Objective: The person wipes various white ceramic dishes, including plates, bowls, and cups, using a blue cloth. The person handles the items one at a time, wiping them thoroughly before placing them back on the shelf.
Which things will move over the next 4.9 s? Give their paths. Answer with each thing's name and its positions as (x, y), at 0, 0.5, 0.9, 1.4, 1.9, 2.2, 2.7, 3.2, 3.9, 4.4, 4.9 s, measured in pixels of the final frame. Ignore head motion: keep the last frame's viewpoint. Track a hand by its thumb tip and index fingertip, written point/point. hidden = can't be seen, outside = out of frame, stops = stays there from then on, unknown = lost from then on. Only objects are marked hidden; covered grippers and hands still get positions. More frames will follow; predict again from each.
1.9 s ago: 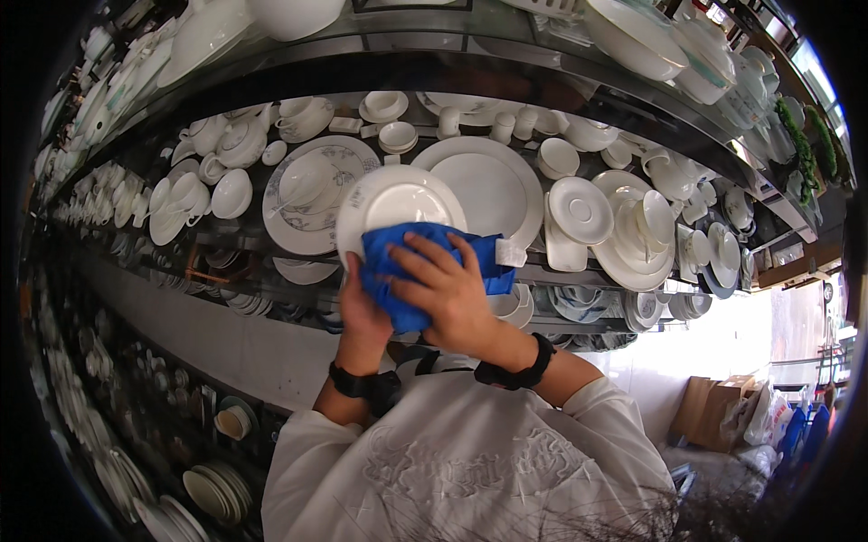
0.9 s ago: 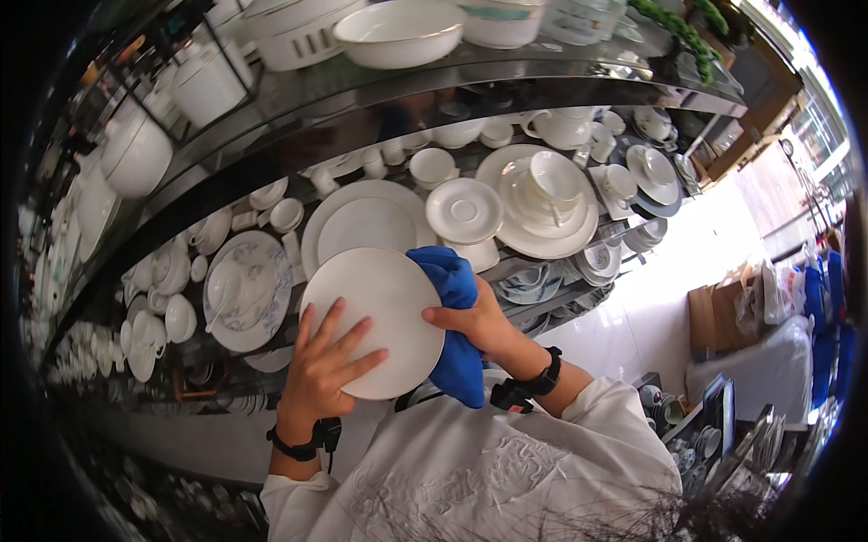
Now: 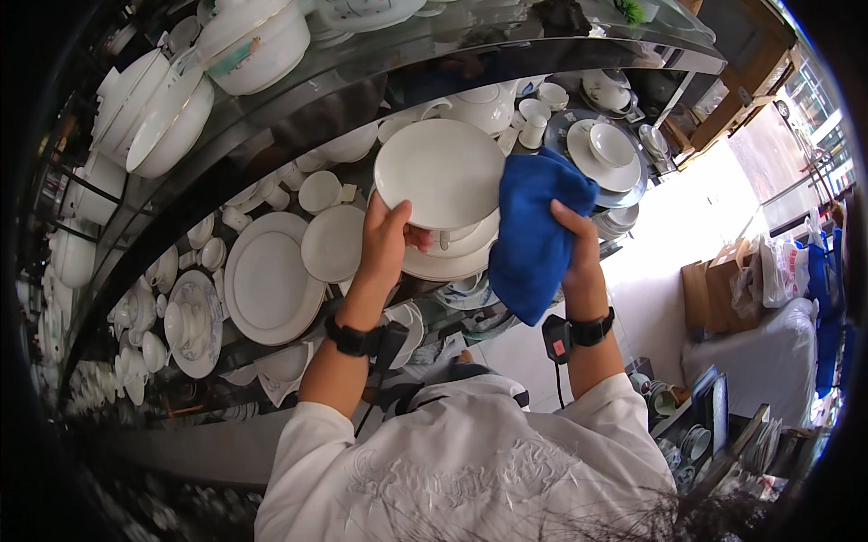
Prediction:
blue cloth: (537, 230) (510, 219) (508, 221) (511, 225) (508, 225) (510, 224) (500, 230) (395, 272) (395, 276) (409, 278) (323, 344)
plain white plate: (441, 173) (440, 177) (442, 178) (444, 178) (444, 179) (447, 179) (409, 179) (319, 245) (320, 244) stops
left hand: (406, 202)/(408, 186) (411, 200)/(414, 191) (411, 199)/(417, 196) (416, 199)/(419, 194) (416, 202)/(421, 193) (422, 202)/(426, 195) (382, 211)/(378, 190) (307, 268)/(296, 242) (311, 262)/(306, 241) (310, 259)/(309, 247) (252, 291)/(229, 279)
right hand: (555, 203)/(538, 185) (520, 198)/(509, 182) (523, 206)/(510, 182) (526, 205)/(507, 187) (519, 207)/(508, 182) (519, 206)/(509, 180) (508, 218)/(495, 177) (389, 272)/(383, 224) (388, 266)/(388, 230) (406, 267)/(404, 231) (324, 359)/(314, 309)

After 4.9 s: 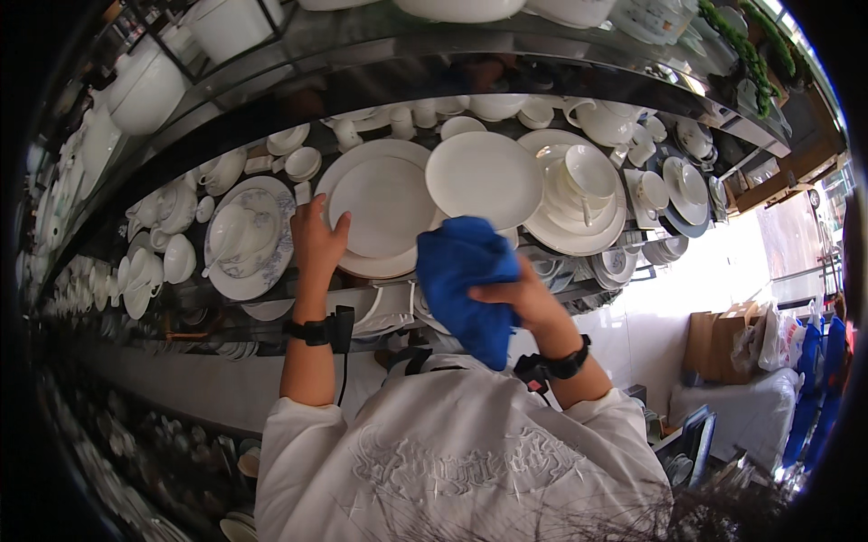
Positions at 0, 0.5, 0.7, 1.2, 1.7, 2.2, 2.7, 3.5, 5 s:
blue cloth: (468, 282) (431, 270) (429, 271) (395, 245) (295, 287) (295, 296) (343, 329) (273, 329) (233, 323)
plain white plate: (381, 206) (384, 209) (381, 209) (330, 228) (312, 255) (312, 290) (296, 313) (241, 313) (189, 320)
left hand: (348, 214)/(322, 194) (346, 222)/(329, 210) (340, 216)/(325, 204) (316, 269)/(316, 238) (307, 322)/(302, 276) (313, 352)/(308, 303) (296, 374)/(291, 324) (246, 352)/(236, 329) (193, 358)/(201, 325)
right hand: (473, 297)/(461, 244) (424, 266)/(431, 230) (420, 268)/(428, 231) (391, 270)/(392, 222) (299, 311)/(277, 279) (304, 317)/(277, 287) (349, 352)/(325, 337) (249, 334)/(275, 272) (243, 345)/(232, 339)

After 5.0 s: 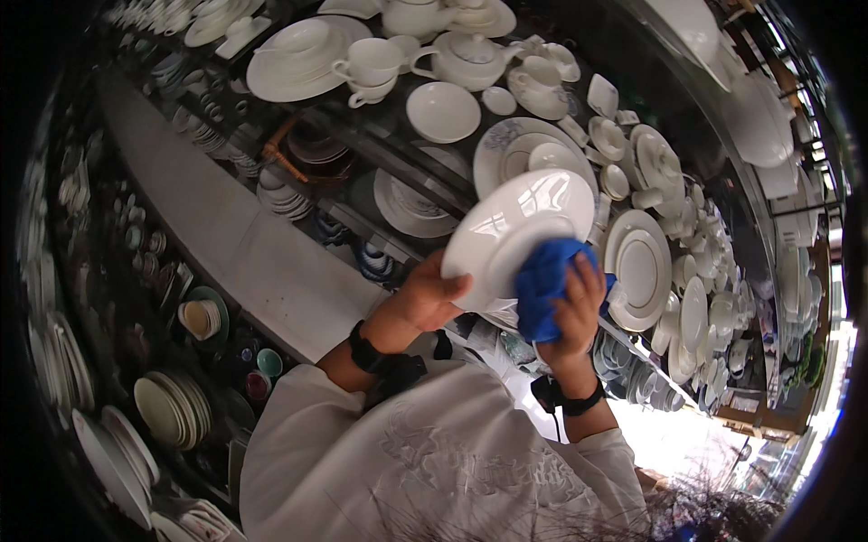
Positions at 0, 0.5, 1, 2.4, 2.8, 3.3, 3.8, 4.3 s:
blue cloth: (553, 285) (511, 276) (580, 335) (589, 251) (590, 252) (595, 256) (636, 319) (631, 339)
plain white plate: (519, 240) (471, 200) (534, 264) (559, 170) (560, 169) (557, 168) (568, 172) (568, 172)
left hand: (463, 277)/(495, 244) (405, 239)/(445, 196) (481, 309)/(524, 322) (528, 157)/(528, 146) (524, 156)/(522, 150) (527, 146)/(515, 149) (504, 156)/(505, 134) (604, 270)/(610, 233)
right hand: (532, 308)/(545, 301) (497, 307)/(496, 296) (581, 309)/(595, 263) (609, 230)/(599, 213) (610, 229)/(601, 211) (614, 236)/(606, 216) (653, 314)/(657, 289) (643, 332)/(649, 314)

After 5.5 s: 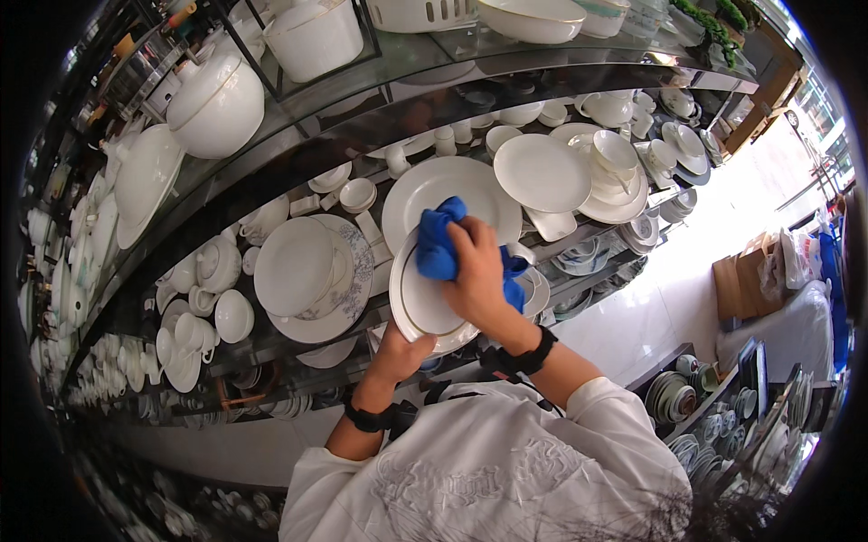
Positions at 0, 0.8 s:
blue cloth: (454, 251) (441, 320)
white plate with gold ring: (445, 285) (411, 266)
left hand: (433, 335)/(427, 293) (362, 307)/(386, 278)
right hand: (446, 267)/(446, 225) (418, 343)/(394, 329)

